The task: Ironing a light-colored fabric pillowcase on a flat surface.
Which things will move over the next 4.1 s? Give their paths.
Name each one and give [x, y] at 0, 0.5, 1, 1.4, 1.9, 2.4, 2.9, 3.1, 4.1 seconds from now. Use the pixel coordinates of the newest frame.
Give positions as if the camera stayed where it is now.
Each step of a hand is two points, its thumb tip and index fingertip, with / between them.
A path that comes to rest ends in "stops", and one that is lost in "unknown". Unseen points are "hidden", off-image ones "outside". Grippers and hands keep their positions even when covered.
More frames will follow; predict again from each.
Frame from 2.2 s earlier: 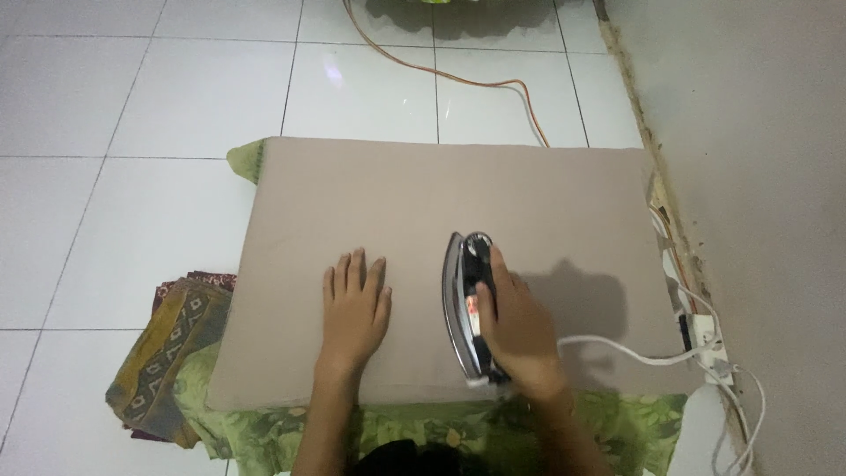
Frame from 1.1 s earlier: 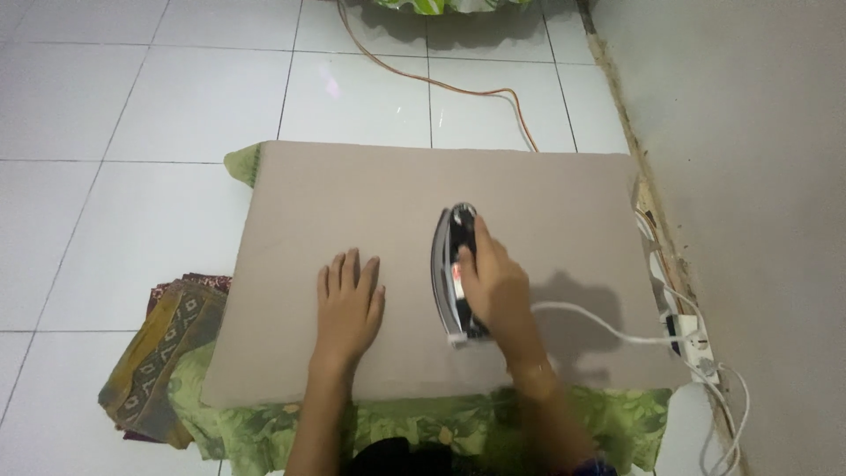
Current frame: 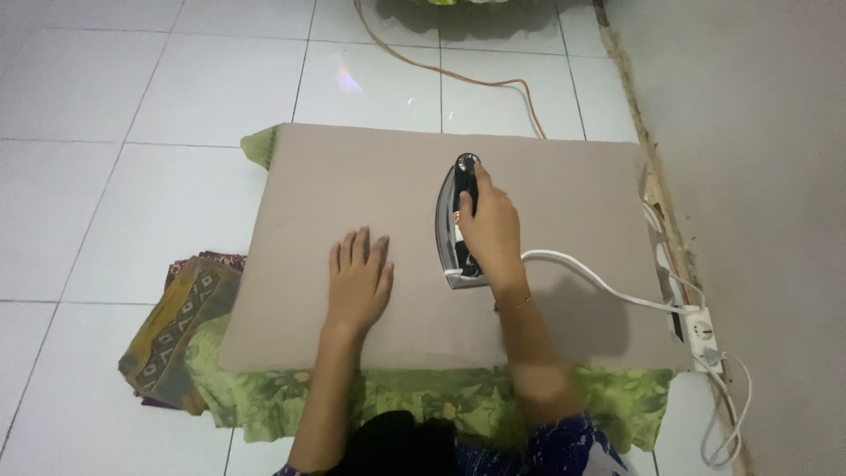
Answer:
black and chrome clothes iron: [461, 222] [455, 287] [444, 238] [444, 306] [432, 245] [440, 289] [438, 242] [441, 276] [440, 292]
left hand: [388, 264]/[382, 236] [388, 265]/[381, 238] [389, 265]/[380, 237] [389, 266]/[383, 239] [390, 265]/[383, 238] [389, 267]/[382, 240] [389, 268]/[383, 241] [389, 269]/[382, 241] [360, 258]/[355, 234]
right hand: [465, 195]/[482, 167] [463, 265]/[474, 230] [440, 217]/[459, 177] [439, 284]/[461, 237] [430, 228]/[452, 191] [442, 270]/[466, 231] [442, 226]/[461, 193] [445, 257]/[463, 224] [448, 276]/[467, 240]

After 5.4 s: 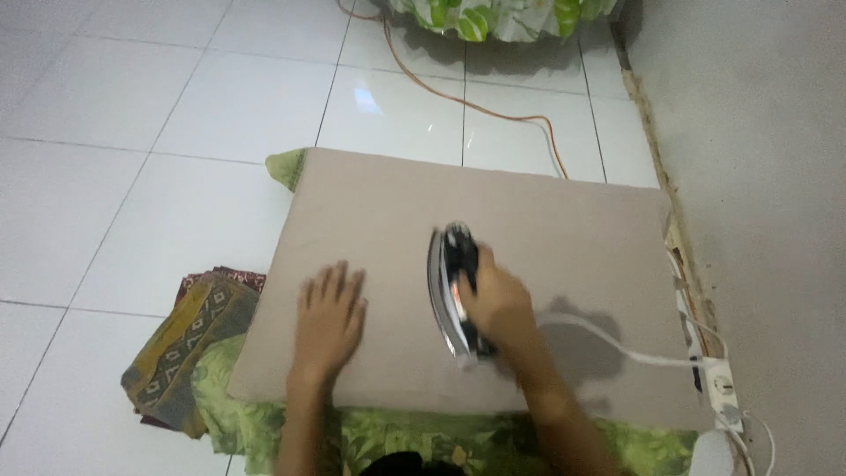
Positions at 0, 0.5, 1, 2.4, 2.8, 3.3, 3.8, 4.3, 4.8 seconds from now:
black and chrome clothes iron: [457, 294] [453, 254] [470, 254] [444, 233] [432, 303] [423, 232] [433, 320] [424, 232] [407, 311]
left hand: [365, 301]/[361, 271] [356, 289]/[352, 264] [357, 291]/[352, 266] [356, 290]/[350, 264] [356, 291]/[350, 264] [357, 291]/[351, 265] [358, 294]/[351, 267] [336, 281]/[336, 262] [310, 297]/[302, 266]
right hand: [463, 277]/[482, 247] [456, 238]/[470, 205] [475, 234]/[492, 200] [444, 213]/[454, 178] [435, 278]/[445, 249] [420, 203]/[436, 185] [437, 295]/[455, 297] [420, 205]/[440, 210] [405, 286]/[420, 283]

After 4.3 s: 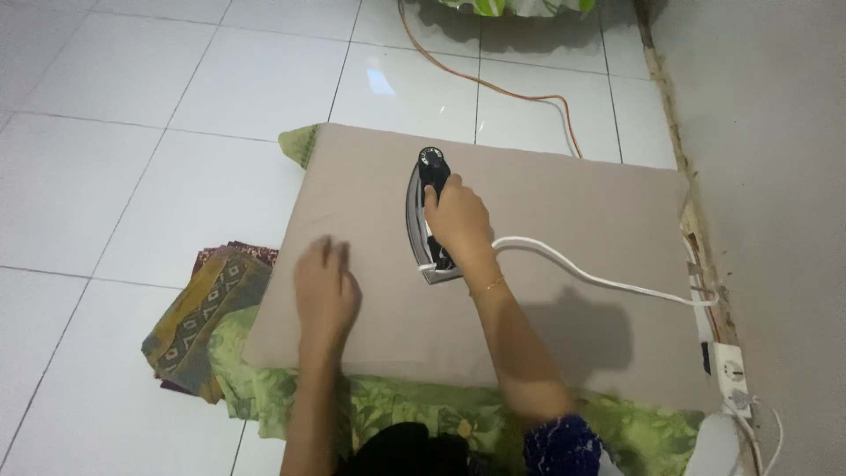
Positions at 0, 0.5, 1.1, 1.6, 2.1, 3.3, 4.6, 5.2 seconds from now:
black and chrome clothes iron: [432, 217] [414, 294] [402, 224] [399, 289] [398, 259] [378, 303] [406, 281] [397, 155]
left hand: [344, 264]/[345, 245] [319, 280]/[311, 248] [309, 275]/[306, 252] [309, 277]/[304, 254] [296, 286]/[283, 273] [296, 293]/[284, 289] [294, 289]/[282, 281] [291, 288]/[279, 279]
right hand: [428, 190]/[448, 196] [412, 269]/[427, 268] [398, 198]/[411, 169] [398, 260]/[408, 243] [395, 232]/[410, 236] [374, 278]/[390, 270] [402, 259]/[418, 241] [384, 128]/[408, 122]

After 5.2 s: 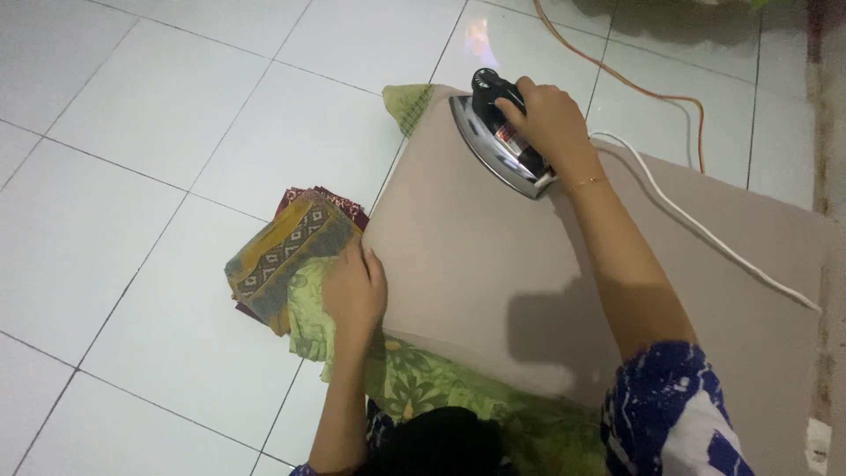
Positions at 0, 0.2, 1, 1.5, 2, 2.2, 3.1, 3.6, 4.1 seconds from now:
black and chrome clothes iron: [502, 136] [522, 176] [590, 217] [559, 172] [472, 144] [462, 150] [519, 347] [600, 211] [601, 334]
left hand: [369, 249]/[358, 237] [368, 252]/[356, 237] [367, 253]/[358, 243] [368, 252]/[357, 241] [369, 251]/[360, 246] [368, 253]/[358, 243] [360, 247]/[353, 235] [362, 250]/[354, 239] [427, 262]/[423, 241]
right hand: [498, 104]/[523, 103] [523, 150]/[541, 149] [599, 196]/[616, 195] [561, 137]/[583, 144] [468, 108]/[490, 110] [455, 119]/[474, 116] [534, 349]/[539, 322] [607, 183]/[634, 184] [620, 317]/[634, 321]

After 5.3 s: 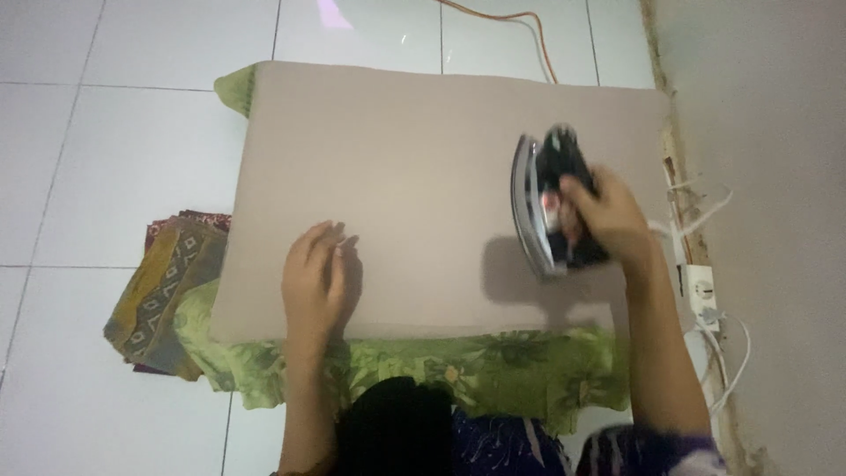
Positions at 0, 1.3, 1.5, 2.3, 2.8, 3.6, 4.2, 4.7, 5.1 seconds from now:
black and chrome clothes iron: [555, 202] [568, 239] [522, 296] [464, 287] [435, 203] [370, 227] [354, 297] [320, 257] [343, 282]
left hand: [336, 249]/[337, 235] [405, 257]/[410, 248] [374, 243]/[377, 233] [361, 251]/[363, 237] [343, 252]/[350, 242] [284, 266]/[281, 252] [248, 286]/[233, 288] [238, 291]/[230, 296] [224, 293]/[229, 294]
right hand: [565, 181]/[567, 189] [582, 218]/[592, 224] [541, 279]/[548, 279] [475, 256]/[480, 250] [435, 176]/[450, 179] [365, 201]/[384, 200] [351, 275]/[368, 261] [308, 232]/[327, 220] [339, 277]/[341, 250]

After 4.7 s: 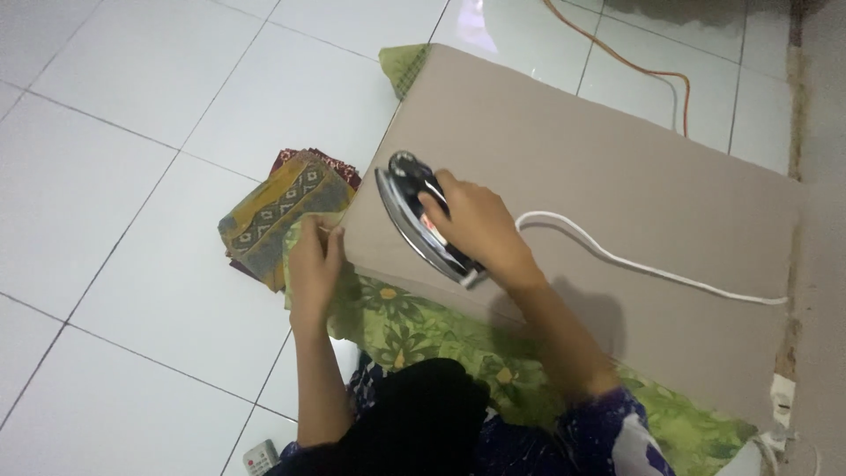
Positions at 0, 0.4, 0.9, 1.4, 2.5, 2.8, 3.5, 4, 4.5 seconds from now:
black and chrome clothes iron: [426, 221] [441, 251] [437, 251] [434, 256] [419, 246] [417, 254] [429, 246] [484, 262] [514, 298]
left hand: [339, 226]/[329, 229] [328, 224]/[329, 227] [296, 222]/[306, 233] [320, 229]/[326, 228] [318, 240]/[320, 225] [317, 238]/[316, 224] [306, 241]/[313, 229] [327, 230]/[323, 230] [340, 234]/[328, 239]
right hand: [426, 194]/[442, 190] [441, 245]/[447, 221] [445, 238]/[446, 223] [444, 244]/[448, 228] [427, 239]/[433, 225] [430, 241]/[430, 227] [434, 232]/[438, 225] [505, 256]/[509, 248] [548, 289]/[542, 276]

